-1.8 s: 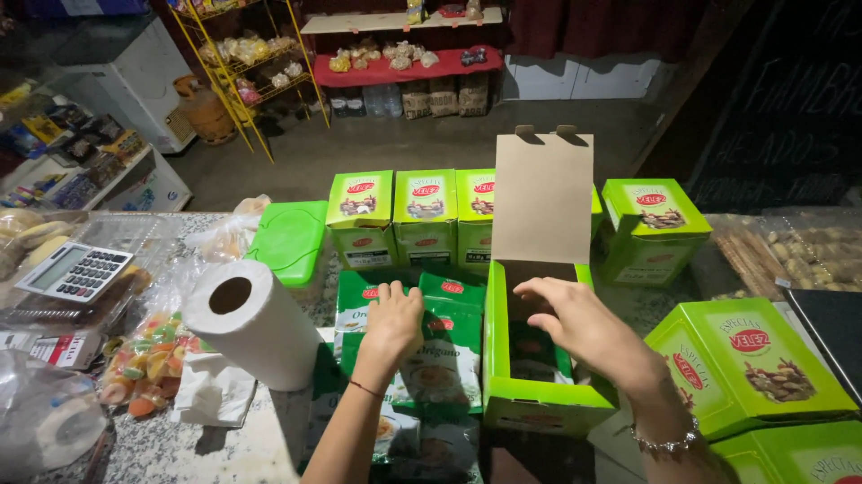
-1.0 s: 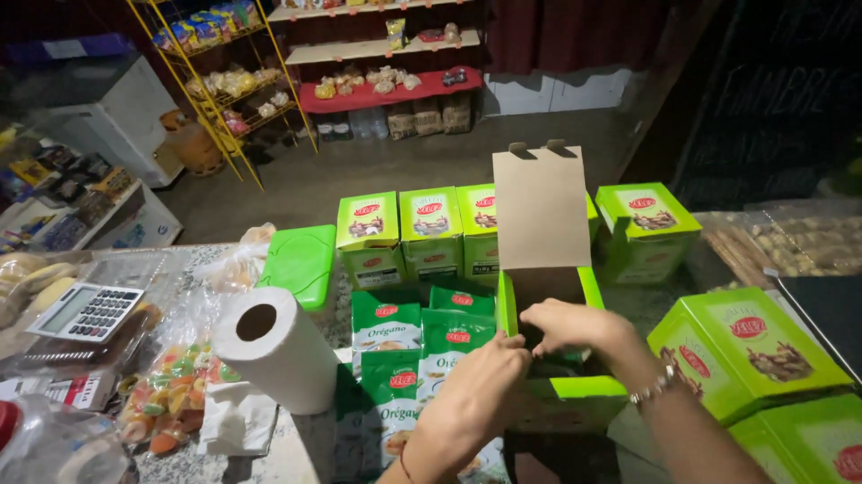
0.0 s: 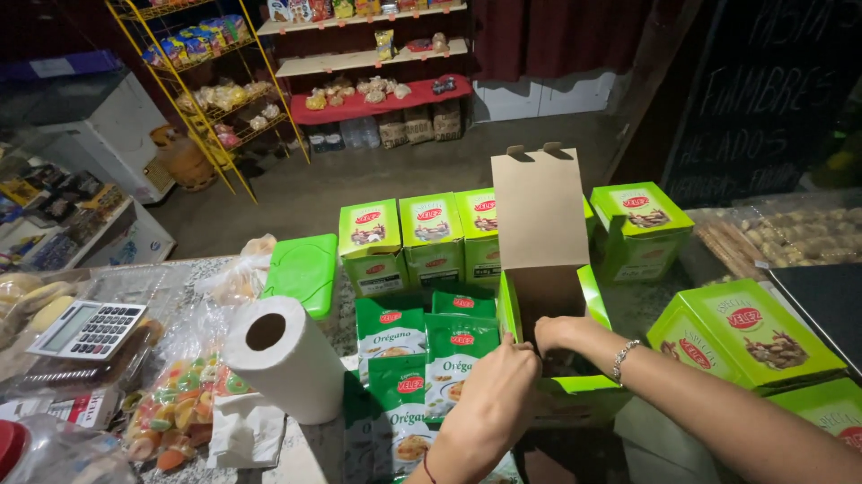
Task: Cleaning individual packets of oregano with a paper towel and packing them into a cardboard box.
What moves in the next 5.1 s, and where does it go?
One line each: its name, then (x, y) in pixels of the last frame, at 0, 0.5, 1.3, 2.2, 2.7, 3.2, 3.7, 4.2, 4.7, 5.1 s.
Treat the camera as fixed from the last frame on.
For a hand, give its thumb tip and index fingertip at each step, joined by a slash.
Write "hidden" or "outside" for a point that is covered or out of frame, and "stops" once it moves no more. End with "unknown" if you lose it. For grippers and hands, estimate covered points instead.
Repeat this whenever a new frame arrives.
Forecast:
green oregano packet: hidden hidden hidden hidden (564, 339) (574, 278) (535, 222) (519, 254) (512, 266) (458, 274)
left hand: (523, 385)/(528, 380) (523, 382)/(526, 382) (522, 382)/(529, 383) (513, 378)/(527, 375) (518, 382)/(526, 381) (563, 319)/(539, 277) (510, 281)/(484, 257) (478, 264)/(450, 244) (491, 271)/(451, 241) (442, 267)/(429, 247)
right hand: (552, 356)/(548, 333) (542, 364)/(541, 336) (537, 358)/(539, 336) (529, 338)/(533, 324) (572, 322)/(559, 330) (570, 291)/(559, 277) (561, 282)/(572, 215) (546, 306)/(537, 239) (537, 319)/(536, 238) (541, 291)/(537, 244)

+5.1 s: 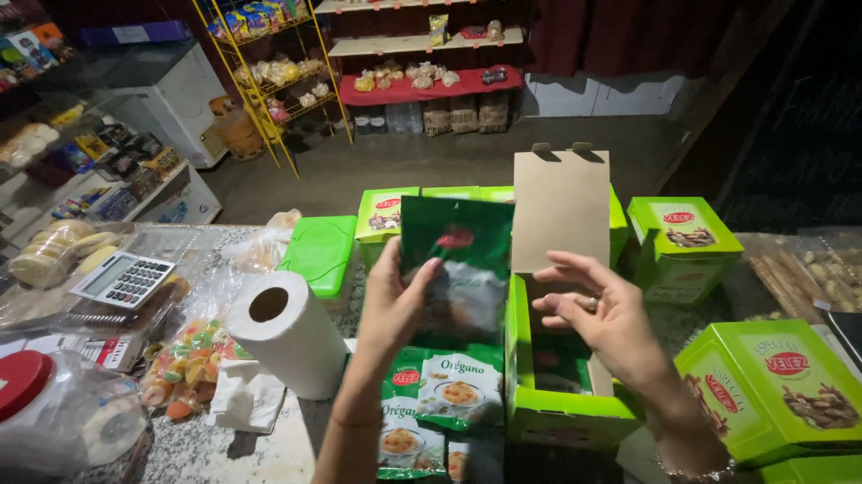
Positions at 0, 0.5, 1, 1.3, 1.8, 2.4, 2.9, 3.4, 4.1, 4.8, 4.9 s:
green oregano packet: (455, 272) (405, 318) (404, 337) (389, 336) stops
green oregano packet: (559, 366) (559, 366) (559, 366) (559, 366) (559, 366) hidden hidden (567, 341) (568, 311) (542, 270) (542, 269)
left hand: (446, 262)/(435, 240) (402, 303)/(386, 285) (369, 311)/(360, 296) (454, 338)/(459, 314) (582, 426)/(571, 403) (587, 428)/(574, 412) (587, 428)/(575, 408) (580, 429)/(571, 408) (531, 352)/(556, 333) (537, 308)/(515, 252) (535, 307)/(504, 242)
right hand: (549, 301)/(552, 250) (562, 294)/(565, 248) (570, 288)/(571, 245) (562, 298)/(552, 281) (555, 371)/(555, 362) (555, 361)/(553, 347) (558, 346)/(556, 340) (592, 315)/(572, 324) (587, 287)/(586, 276) (566, 305)/(563, 255) (565, 305)/(564, 242)

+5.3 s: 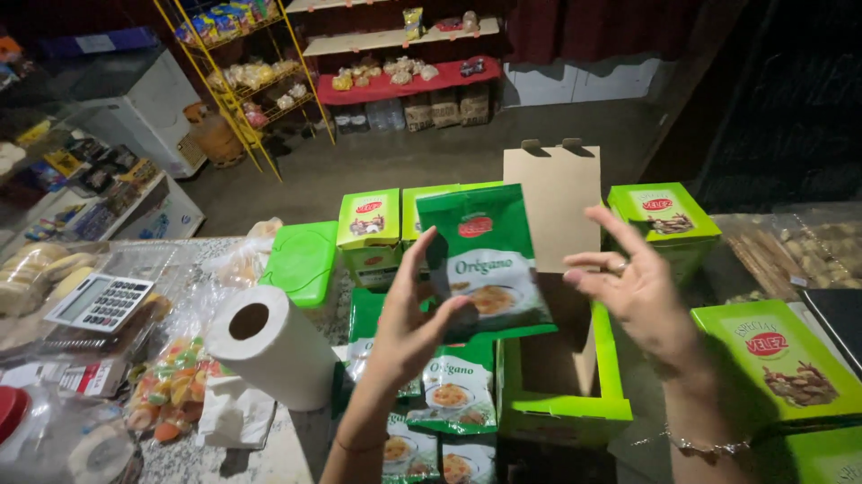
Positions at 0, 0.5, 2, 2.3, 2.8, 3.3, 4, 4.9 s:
open green cardboard box: (559, 351) (559, 351) (563, 356) (568, 364) (570, 365) (577, 368) (579, 368) (586, 367)
green oregano packet: (485, 262) (416, 321) (411, 345) stops
folded white paper towel: hidden hidden hidden (640, 293) (527, 253) (553, 252) (565, 250) (545, 182)
left hand: (470, 302)/(435, 231) (404, 339)/(390, 298) (520, 279)/(493, 266) (528, 284)/(529, 272) (519, 289)/(512, 250) (529, 286)/(510, 245) stops
right hand: (573, 282)/(593, 211) (619, 271)/(640, 206) (695, 476)/(659, 458) (668, 336)/(651, 309) (548, 291)/(503, 266) (560, 285)/(532, 269) (579, 281)/(551, 269) (526, 207)/(498, 185)

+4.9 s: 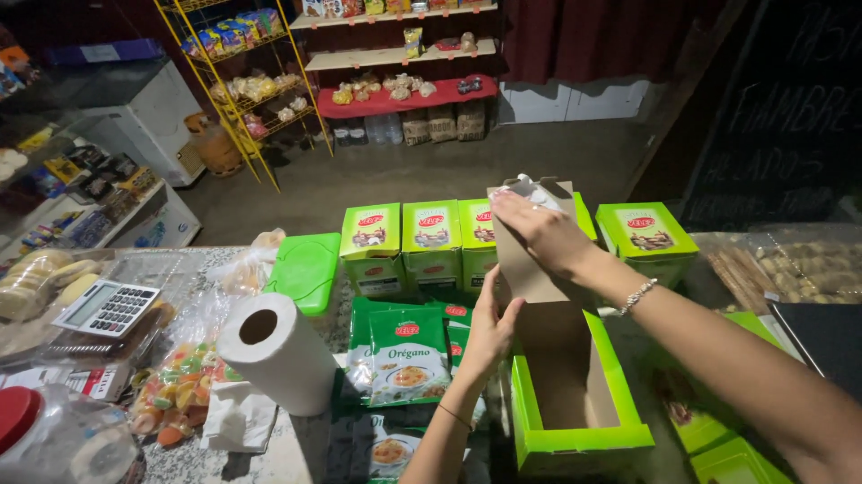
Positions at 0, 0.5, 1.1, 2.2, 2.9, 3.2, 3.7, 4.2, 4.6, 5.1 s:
folded white paper towel: (535, 202) (613, 225) (546, 337) hidden hidden hidden (616, 449) (643, 397) (672, 390) (616, 325)
left hand: (522, 298)/(504, 259) (524, 296)/(502, 258) (519, 300)/(506, 263) (524, 301)/(509, 264) (523, 299)/(503, 264) (520, 303)/(501, 271) (520, 304)/(508, 272) (522, 303)/(507, 276) (517, 301)/(513, 285) (520, 301)/(510, 276)
right hand: (517, 225)/(491, 204) (627, 249)/(607, 245) (581, 365)/(548, 365) (567, 406)/(571, 398) (576, 419)/(595, 431) (580, 422)/(587, 443) (618, 431)/(591, 463) (644, 384)/(626, 370) (683, 356)/(655, 374) (606, 343)/(614, 328)

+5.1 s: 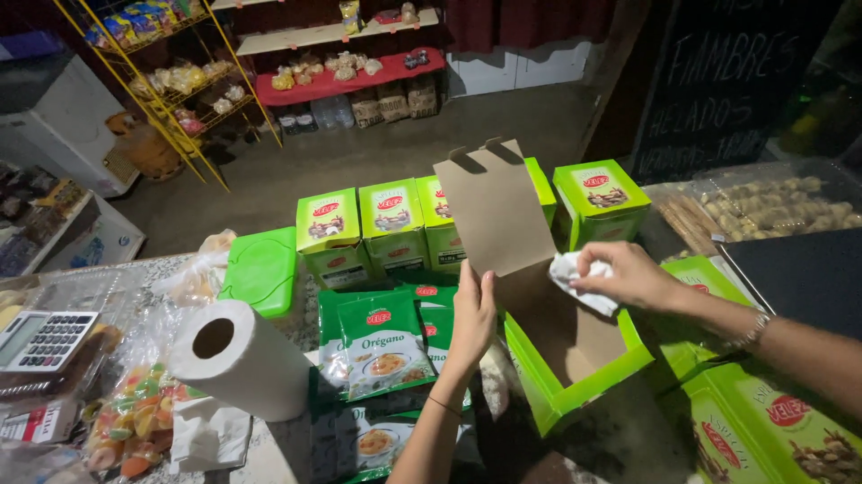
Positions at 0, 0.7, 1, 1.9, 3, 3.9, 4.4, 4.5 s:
open green cardboard box: (562, 332) (551, 332) (549, 334) (525, 321) stops
green oregano packet: (382, 343) (382, 343) (382, 343) (382, 343) (427, 257) (440, 263) (417, 228) (407, 227)
folded white paper towel: (583, 281) (511, 332) (531, 384) (699, 345) (455, 270) (466, 250) (431, 267) (412, 286)
left hand: (490, 269)/(478, 246) (478, 268)/(475, 245) (478, 268)/(479, 273) (441, 275)/(420, 252) (414, 240)/(397, 267) (431, 244)/(476, 240) (401, 241)/(448, 240) (382, 239)/(446, 241)
right hand: (576, 299)/(582, 284) (506, 327)/(497, 319) (530, 395)/(534, 386) (733, 354)/(711, 304) (480, 273)/(470, 236) (479, 268)/(464, 232) (471, 305)/(430, 264) (454, 323)/(412, 301)

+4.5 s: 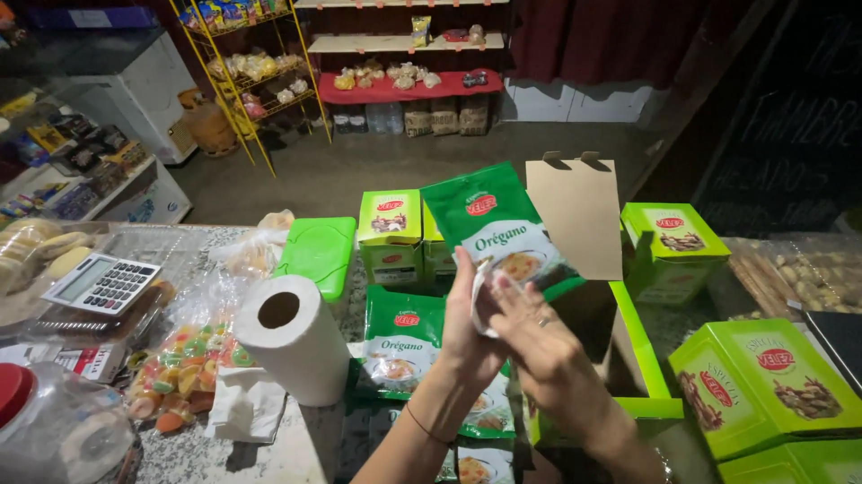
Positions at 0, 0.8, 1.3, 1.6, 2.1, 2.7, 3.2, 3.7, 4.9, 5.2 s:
green oregano packet: (500, 237) (478, 219) (496, 229) (513, 251) (500, 250) (527, 262) (531, 279) (530, 278) (562, 304) (565, 312)
folded white paper towel: (485, 297) (495, 292) (630, 228) (568, 246) (527, 260) (496, 276) (555, 251) (523, 278) (527, 256) (527, 254)
left hand: (460, 245)/(526, 258) (455, 244)/(502, 236) (490, 250)/(520, 241) (513, 270)/(536, 271) (469, 243)/(532, 250) (454, 253)/(516, 283) (500, 259)/(561, 260) (492, 251)/(545, 263) (501, 269)/(558, 251) (509, 272)/(544, 248)
right hand: (522, 344)/(485, 313) (559, 326)/(505, 297) (654, 265)/(646, 225) (578, 295)/(568, 245) (536, 318)/(522, 261) (478, 380)/(484, 283) (520, 323)/(564, 246) (491, 368)/(513, 273) (523, 349)/(535, 249) (525, 355)/(529, 251)

